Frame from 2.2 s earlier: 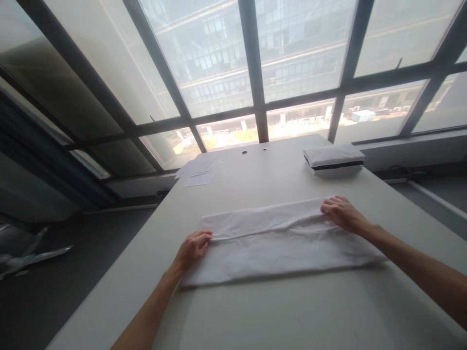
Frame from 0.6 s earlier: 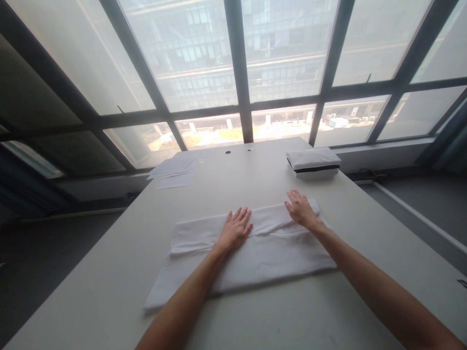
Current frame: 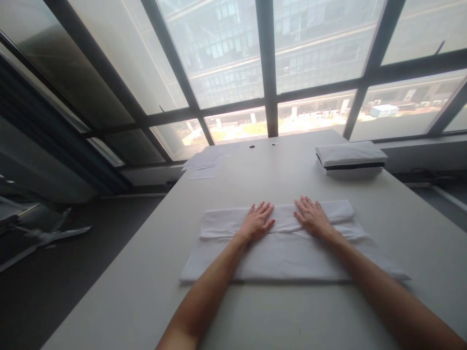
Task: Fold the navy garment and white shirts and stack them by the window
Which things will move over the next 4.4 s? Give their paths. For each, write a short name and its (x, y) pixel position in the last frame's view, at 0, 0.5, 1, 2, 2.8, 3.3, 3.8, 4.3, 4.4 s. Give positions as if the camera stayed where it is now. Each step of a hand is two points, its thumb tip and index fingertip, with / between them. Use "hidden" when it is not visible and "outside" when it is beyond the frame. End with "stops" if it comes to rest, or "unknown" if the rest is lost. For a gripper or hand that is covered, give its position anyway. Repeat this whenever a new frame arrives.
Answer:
left hand: (275, 221)/(275, 207) (220, 220)/(221, 209) (232, 208)/(231, 198) (291, 226)/(290, 212) (293, 229)/(298, 218) (293, 229)/(302, 223) (292, 227)/(300, 222) (296, 232)/(301, 224) (298, 236)/(303, 222)

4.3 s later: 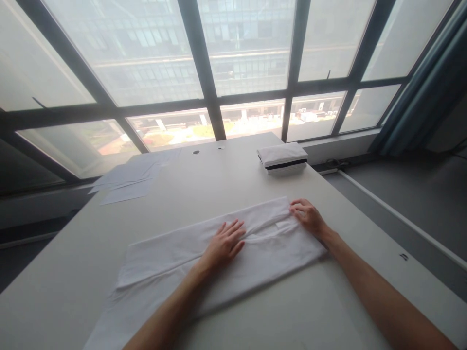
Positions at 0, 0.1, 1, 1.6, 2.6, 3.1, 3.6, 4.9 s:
white shirt: (220, 260) (220, 260) (219, 262) (220, 260) (220, 261) (197, 270) (204, 268) (199, 270)

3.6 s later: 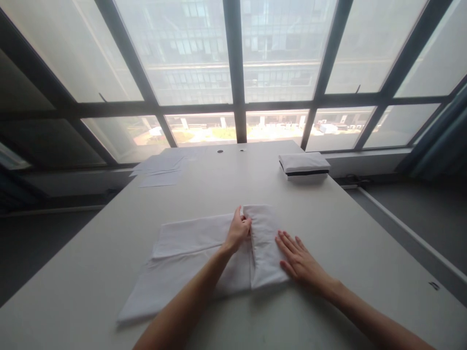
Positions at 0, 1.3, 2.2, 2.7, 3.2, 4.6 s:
left hand: (252, 218)/(244, 206) (261, 231)/(258, 218) stops
right hand: (281, 260)/(274, 238) (266, 248)/(262, 228) (268, 254)/(265, 232) (270, 236)/(269, 220) (265, 226)/(265, 212) (264, 226)/(262, 213)

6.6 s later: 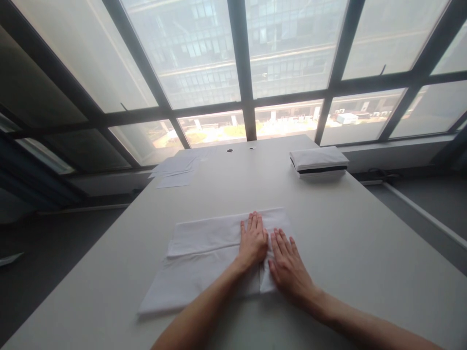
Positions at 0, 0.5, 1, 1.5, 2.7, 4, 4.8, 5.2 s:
white shirt: (230, 256) (230, 256) (230, 256) (230, 256) (234, 258) (253, 252) stops
left hand: (262, 230)/(260, 215) (263, 230)/(261, 216) (261, 228)/(260, 215) (199, 245)/(197, 232) (188, 235)/(183, 216) (247, 241)/(245, 223) (250, 246)/(250, 229) (247, 229)/(245, 216)
right hand: (275, 256)/(269, 233) (272, 228)/(270, 214) (271, 235)/(265, 222) (269, 236)/(266, 222) (269, 236)/(266, 223) (269, 236)/(266, 223) (261, 249)/(257, 231) (301, 234)/(296, 227)

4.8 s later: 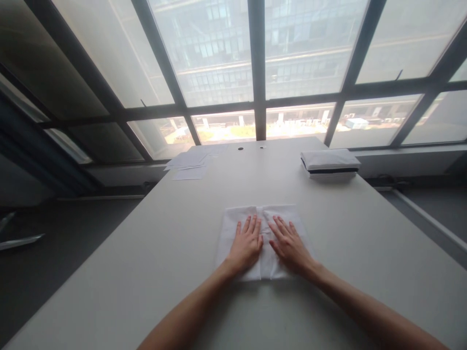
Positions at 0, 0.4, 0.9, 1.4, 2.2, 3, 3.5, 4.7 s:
white shirt: (264, 241) (264, 241) (264, 241) (265, 240) (238, 242) (236, 244) (235, 245) (258, 244)
left hand: (261, 237)/(262, 221) (259, 222)/(257, 209) (260, 231)/(259, 217) (266, 237)/(267, 223) (220, 214)/(235, 212) (227, 222)/(231, 216) (225, 222)/(228, 208) (263, 223)/(269, 213)
right hand: (272, 240)/(268, 223) (311, 229)/(306, 223) (309, 231)/(305, 229) (297, 234)/(292, 226) (234, 226)/(233, 223) (243, 223)/(247, 210) (240, 223)/(245, 209) (268, 225)/(268, 209)

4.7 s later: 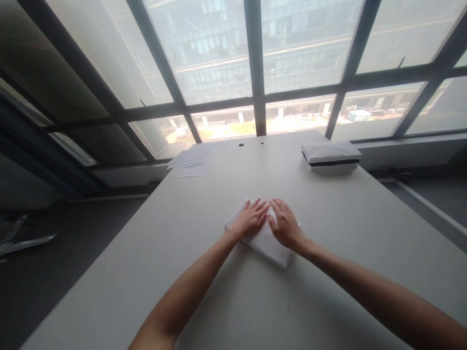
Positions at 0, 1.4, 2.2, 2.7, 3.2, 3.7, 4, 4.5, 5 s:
white shirt: (263, 234) (263, 230) (312, 206) (344, 134) (336, 142) (333, 146) stops
left hand: (267, 214)/(272, 205) (244, 218)/(238, 222) (277, 206)/(278, 204) (317, 144)/(314, 142) (317, 149)/(314, 148) (304, 144)/(298, 144) (290, 155)/(286, 148) (285, 209)/(280, 197) (284, 213)/(279, 201)
right hand: (272, 216)/(271, 201) (294, 252)/(293, 258) (352, 213)/(347, 212) (373, 139)/(377, 139) unknown

